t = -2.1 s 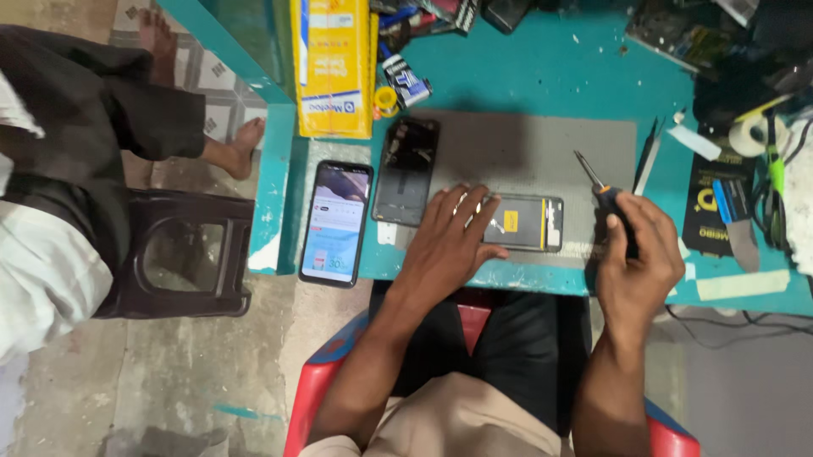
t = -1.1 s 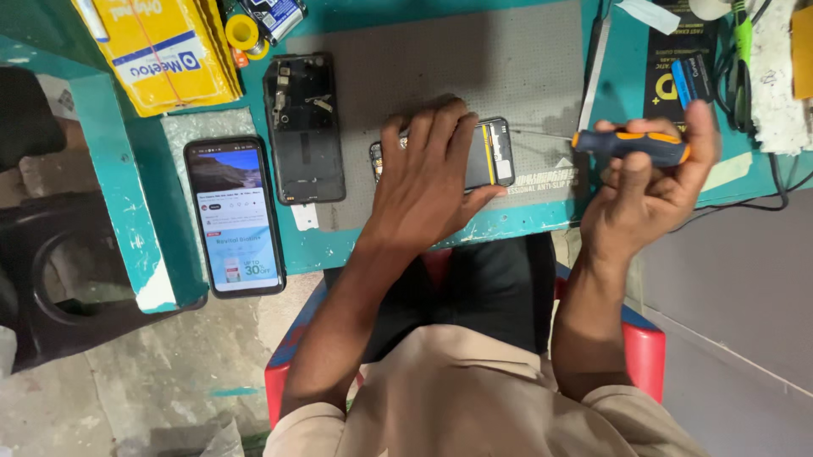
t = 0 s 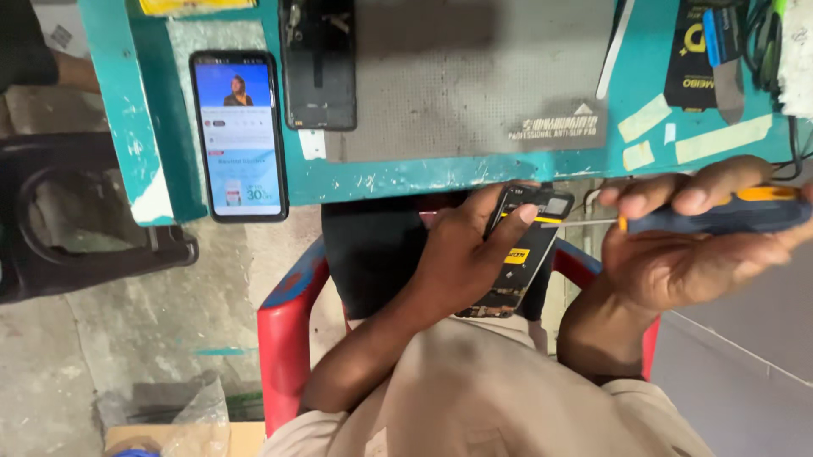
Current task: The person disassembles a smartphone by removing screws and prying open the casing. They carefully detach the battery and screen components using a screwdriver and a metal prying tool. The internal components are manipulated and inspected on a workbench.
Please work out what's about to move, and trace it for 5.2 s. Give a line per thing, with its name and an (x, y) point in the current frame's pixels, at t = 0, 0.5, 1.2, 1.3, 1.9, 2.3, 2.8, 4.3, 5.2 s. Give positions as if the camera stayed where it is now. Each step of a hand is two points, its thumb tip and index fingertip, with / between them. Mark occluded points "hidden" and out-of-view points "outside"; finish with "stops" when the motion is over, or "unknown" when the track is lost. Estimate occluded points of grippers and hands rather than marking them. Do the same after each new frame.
opened smartphone with yellow-labelled battery: (516, 254) (547, 270) (524, 230) (522, 224) (494, 190) (499, 198) (502, 197) (516, 232) (518, 223)
blue and orange screwdriver: (673, 218) (705, 314) (646, 207) (639, 196) (637, 245) (673, 256) (681, 255) (744, 184) (570, 85)
left hand: (529, 213)/(526, 193) (565, 235)/(557, 212) (541, 181)/(538, 170) (531, 178)/(528, 162) (503, 184)/(491, 144) (509, 192)/(503, 152) (511, 193)/(500, 152) (526, 201)/(519, 165) (507, 171)/(525, 166)
right hand: (764, 267)/(792, 183) (723, 361)/(807, 325) (626, 248)/(789, 212) (610, 232)/(747, 193) (650, 258)/(728, 235) (706, 268)/(765, 264) (726, 269)/(760, 266) (770, 241)/(746, 200) (576, 100)/(603, 92)

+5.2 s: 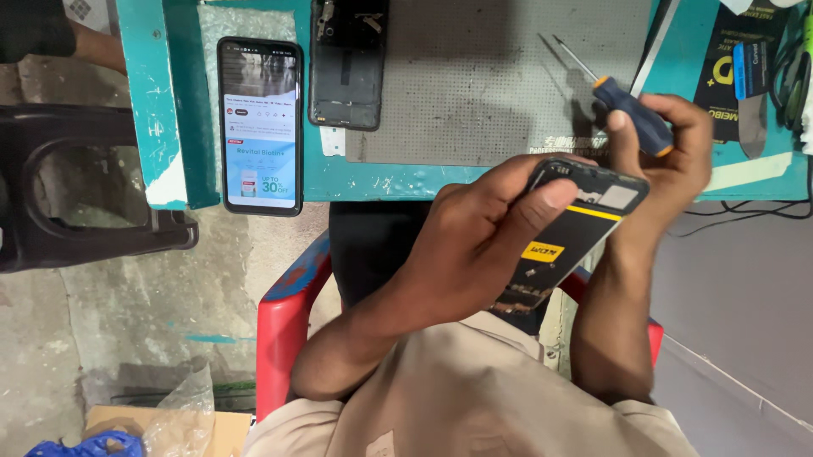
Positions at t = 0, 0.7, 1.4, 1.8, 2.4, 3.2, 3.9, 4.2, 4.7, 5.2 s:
opened smartphone with yellow-labelled battery: (553, 241) (620, 266) (644, 280) (643, 276) (645, 291) (635, 290) (631, 281) (628, 280) (623, 288) (510, 154)
blue and orange screwdriver: (614, 96) (614, 76) (607, 76) (604, 77) (605, 79) (606, 76) (605, 74) (604, 75) (602, 76) (670, 70)
left hand: (561, 191)/(574, 184) (604, 237)/(635, 190) (629, 251)/(662, 218) (627, 246)/(659, 209) (628, 246)/(661, 211) (630, 249)/(666, 204) (623, 252)/(664, 214) (621, 248)/(662, 212) (622, 243)/(660, 200) (531, 91)/(538, 71)
right hand: (618, 113)/(648, 107) (615, 88)/(643, 81) (602, 92)/(633, 79) (599, 91)/(632, 80) (600, 91)/(635, 82) (601, 91)/(635, 81) (601, 92)/(634, 82) (599, 91)/(633, 82) (596, 96)/(633, 82) (661, 93)/(697, 87)

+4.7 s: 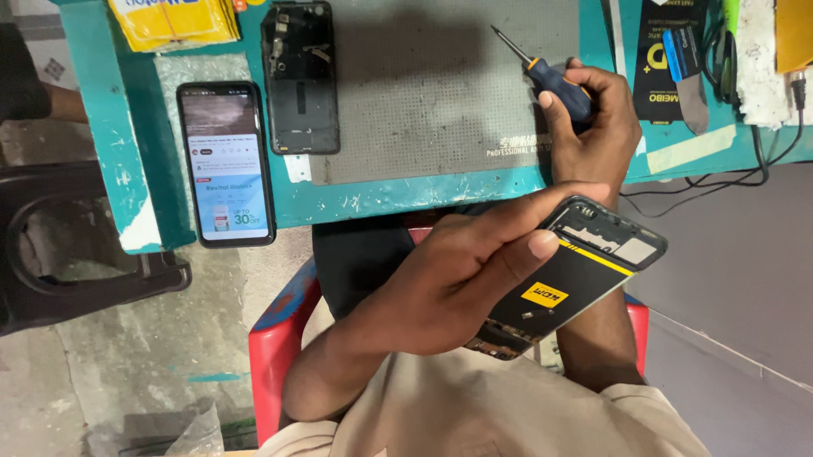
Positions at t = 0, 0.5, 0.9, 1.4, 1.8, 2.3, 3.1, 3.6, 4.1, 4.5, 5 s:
opened smartphone with yellow-labelled battery: (559, 282) (461, 160) (480, 120) (472, 103) (476, 114) stops
blue and orange screwdriver: (544, 75) (609, 62) (619, 64) (623, 60) (610, 63) (593, 52) (559, 63) stops
left hand: (554, 239)/(589, 194) (470, 99)/(478, 78) (497, 72)/(510, 61) (519, 80)/(525, 62) (519, 107)/(507, 66) (493, 164)/(476, 86) (491, 158)/(476, 86) stops
right hand: (542, 94)/(573, 77) (601, 85)/(634, 75) (593, 90)/(629, 80) (592, 86)/(627, 77) (585, 91)/(619, 82) (567, 105)/(585, 85) (538, 145)/(533, 129) (556, 142)/(530, 129) (557, 133)/(539, 123) (544, 120)/(547, 108) (519, 144)/(535, 131)

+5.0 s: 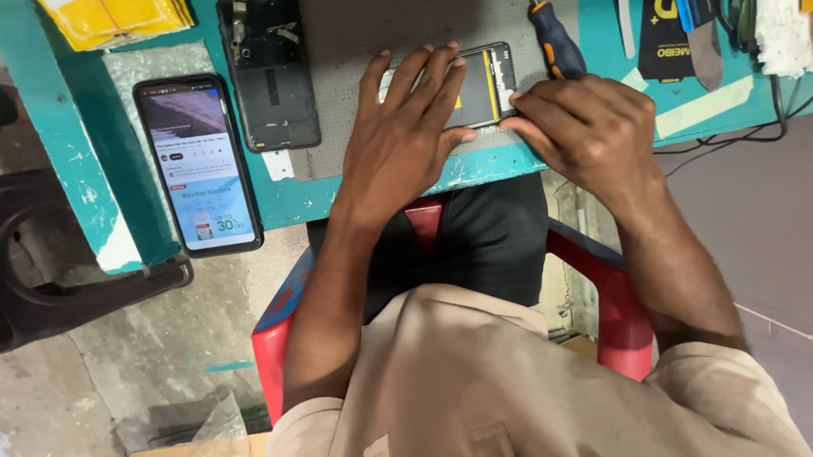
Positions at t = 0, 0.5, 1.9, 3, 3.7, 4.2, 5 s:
opened smartphone with yellow-labelled battery: (450, 91) (450, 91) (450, 91) (450, 91) (450, 91) (445, 102) (442, 109)
left hand: (474, 138)/(458, 62) (475, 139)/(458, 64) (476, 142)/(456, 66) (474, 145)/(457, 73) (470, 149)/(457, 74) (480, 129)/(470, 50) (445, 47)/(437, 38)
right hand: (508, 120)/(524, 104) (512, 110)/(528, 99) (507, 120)/(522, 98) (504, 123)/(518, 110) (505, 127)/(515, 102) (504, 129)/(521, 72) (543, 82)/(568, 37)

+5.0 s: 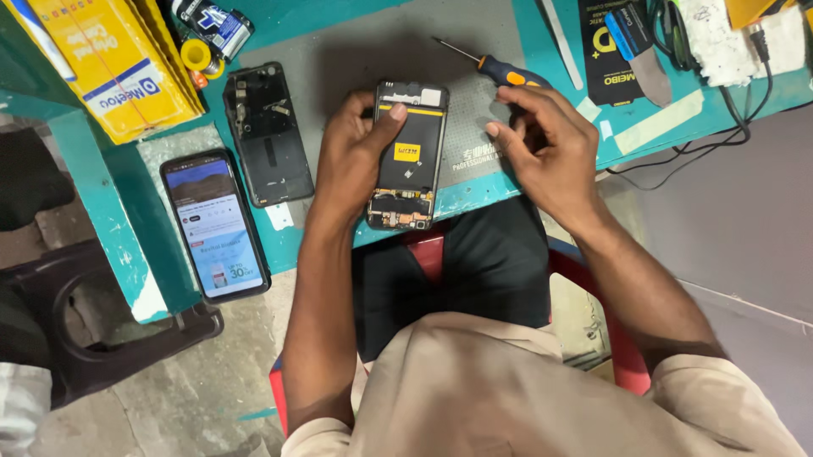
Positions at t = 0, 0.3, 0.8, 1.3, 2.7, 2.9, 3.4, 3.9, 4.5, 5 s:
opened smartphone with yellow-labelled battery: (408, 156) (409, 165) (411, 167) (412, 176) stops
blue and orange screwdriver: (497, 70) (497, 76) (505, 74) (531, 65) (538, 65) (543, 66) (548, 61) (550, 62) (548, 65) (541, 66)
left hand: (401, 108)/(398, 100) (405, 118)/(407, 106) (400, 117)/(403, 114) (411, 127)/(413, 128) (417, 133)/(414, 140) (419, 133)/(418, 138) stops
right hand: (490, 125)/(500, 88) (516, 103)/(529, 67) (517, 101)/(530, 69) (531, 97)/(553, 76) (535, 101)/(560, 81) (535, 100)/(565, 81) (539, 94)/(575, 74) (537, 95)/(574, 79) (538, 98)/(573, 79) (538, 99)/(566, 80)

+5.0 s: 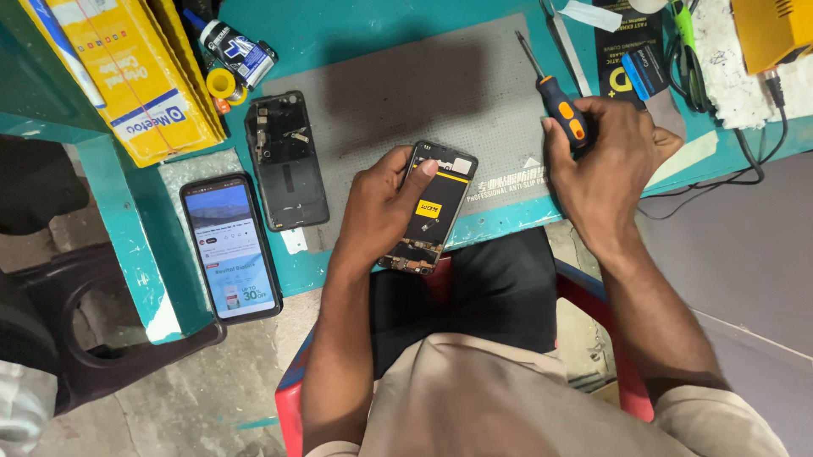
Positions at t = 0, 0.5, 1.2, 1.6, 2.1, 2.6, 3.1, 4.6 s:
opened smartphone with yellow-labelled battery: (428, 207) (431, 207) (423, 172) (432, 171) stops
blue and orange screwdriver: (554, 95) (568, 95) (568, 124) (550, 81) (525, 78) (506, 92) (489, 98) (458, 109)
left hand: (434, 162)/(437, 166) (439, 167)/(446, 165) (469, 158)/(466, 132) (470, 159)/(450, 135) (463, 203)/(435, 118) (465, 197)/(434, 120) (450, 147)/(443, 113) (454, 129)/(453, 110)
right hand: (551, 130)/(580, 113) (563, 124)/(592, 112) (593, 131)/(603, 108) (586, 67)/(615, 20) (505, 98)/(588, 38) (487, 108)/(554, 49) (473, 123)/(519, 68) (445, 135)/(466, 91)

